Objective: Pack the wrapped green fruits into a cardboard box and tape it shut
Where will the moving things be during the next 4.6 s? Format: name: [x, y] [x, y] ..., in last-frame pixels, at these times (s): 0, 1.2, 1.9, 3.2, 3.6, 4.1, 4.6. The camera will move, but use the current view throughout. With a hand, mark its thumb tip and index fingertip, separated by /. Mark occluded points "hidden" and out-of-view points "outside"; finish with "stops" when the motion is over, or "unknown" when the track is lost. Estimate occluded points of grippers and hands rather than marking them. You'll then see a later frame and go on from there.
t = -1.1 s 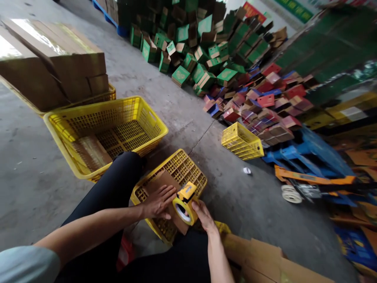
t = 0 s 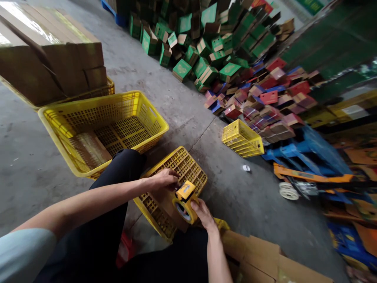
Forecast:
yellow tape dispenser: [186, 201] [184, 197] [180, 194] [174, 188] stops
left hand: [181, 183]/[180, 178] [176, 176]/[175, 167] [158, 164]/[157, 156] [154, 172]/[153, 165] [155, 173]/[155, 167] [156, 173]/[156, 163] [154, 170]/[156, 162]
right hand: [191, 201]/[186, 205] [185, 195]/[186, 205] [179, 192]/[182, 199] [171, 184]/[175, 190] stops

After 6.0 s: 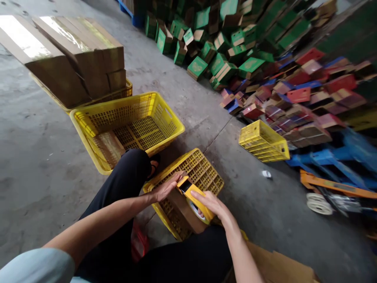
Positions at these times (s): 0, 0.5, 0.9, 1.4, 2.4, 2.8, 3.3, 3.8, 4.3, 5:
yellow tape dispenser: [196, 199] [200, 205] [201, 204] [202, 207] [206, 216] [207, 220] [208, 220] [210, 224] [211, 226] [215, 234]
small brown cardboard box: [184, 204] [188, 207] [189, 207] [189, 208] [190, 210] stops
left hand: [178, 181]/[183, 175] [181, 197]/[188, 184] [180, 200]/[188, 183] [179, 202]/[187, 184] [182, 221]/[191, 191] [183, 223]/[192, 193] [183, 226]/[192, 194] [182, 220]/[194, 195] [185, 230]/[196, 199] [187, 233]/[198, 203]
right hand: [193, 193]/[196, 204] [197, 201]/[199, 206] [196, 193]/[197, 203] [197, 200]/[200, 210] [202, 207]/[205, 221] [204, 213]/[206, 222] [204, 213]/[207, 226] [208, 214]/[208, 226] [207, 217]/[209, 228] [212, 223]/[214, 237]

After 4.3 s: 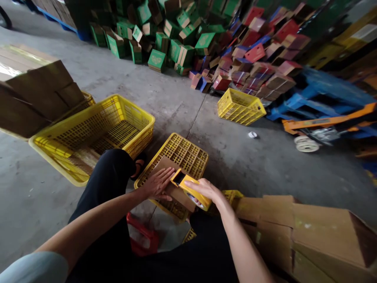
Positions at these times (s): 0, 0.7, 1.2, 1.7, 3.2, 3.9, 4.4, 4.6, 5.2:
yellow tape dispenser: [191, 189] [197, 194] [198, 194] [205, 199] [203, 205] [210, 210] [208, 211] [207, 208] [214, 215]
left hand: [172, 202]/[176, 173] [175, 204]/[179, 175] [178, 206]/[182, 177] [177, 203]/[183, 179] [171, 205]/[181, 184] [177, 206]/[188, 190] [181, 213]/[192, 196] [181, 212]/[191, 193] [182, 214]/[190, 193]
right hand: [185, 183]/[190, 192] [192, 186]/[197, 197] [194, 188]/[197, 198] [200, 194]/[205, 205] [199, 201]/[202, 209] [202, 206]/[207, 216] [201, 205]/[207, 215] [200, 206]/[205, 215] [209, 212]/[214, 221]

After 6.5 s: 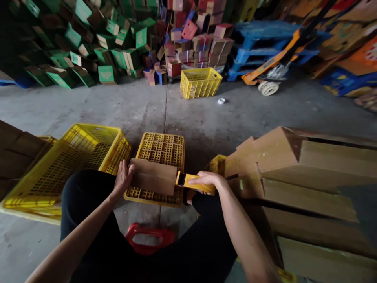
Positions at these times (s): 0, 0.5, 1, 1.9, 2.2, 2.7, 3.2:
yellow tape dispenser: [196, 183] [195, 181] [184, 184] [160, 180] [157, 180] [161, 181] [159, 182]
small brown cardboard box: [153, 177] [153, 178] [162, 189] [138, 194] [139, 191] [135, 189] [139, 186]
left hand: [134, 165]/[129, 161] [129, 163]/[132, 174] [141, 174]/[146, 180] [133, 202]/[146, 173] [133, 200]/[145, 174] [135, 203]/[138, 172] [140, 207]/[138, 171]
right hand: [189, 182]/[197, 189] [188, 179]/[197, 181] [173, 183]/[188, 191] [149, 178]/[163, 186] [146, 179]/[166, 186] [150, 181]/[167, 184] [149, 181]/[165, 188]

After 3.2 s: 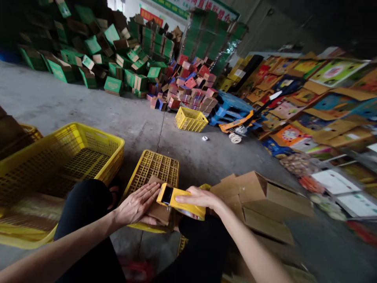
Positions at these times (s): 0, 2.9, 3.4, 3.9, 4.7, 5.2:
yellow tape dispenser: [181, 201] hidden [198, 217] [195, 219] [192, 217] [174, 205]
left hand: [155, 225]/[161, 189] [169, 232]/[177, 199] [167, 230]/[176, 201] [168, 233]/[176, 200] [145, 187]/[148, 192] unknown

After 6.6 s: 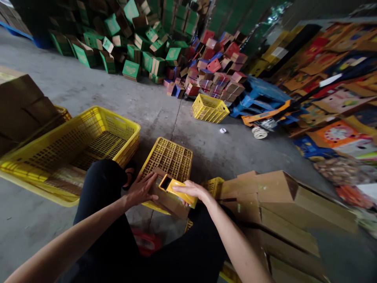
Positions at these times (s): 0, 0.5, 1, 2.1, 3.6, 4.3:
yellow tape dispenser: [178, 191] [178, 191] [186, 197] [192, 202] [191, 200] [192, 207]
left hand: [158, 199]/[158, 175] [160, 206]/[164, 179] [158, 206]/[163, 179] [161, 208]/[170, 184] [171, 205]/[178, 183] [169, 207]/[177, 185]
right hand: [173, 188]/[179, 196] [173, 188]/[179, 197] [182, 193]/[187, 203] [187, 197]/[191, 206] [187, 194]/[190, 204] [191, 202]/[192, 208]

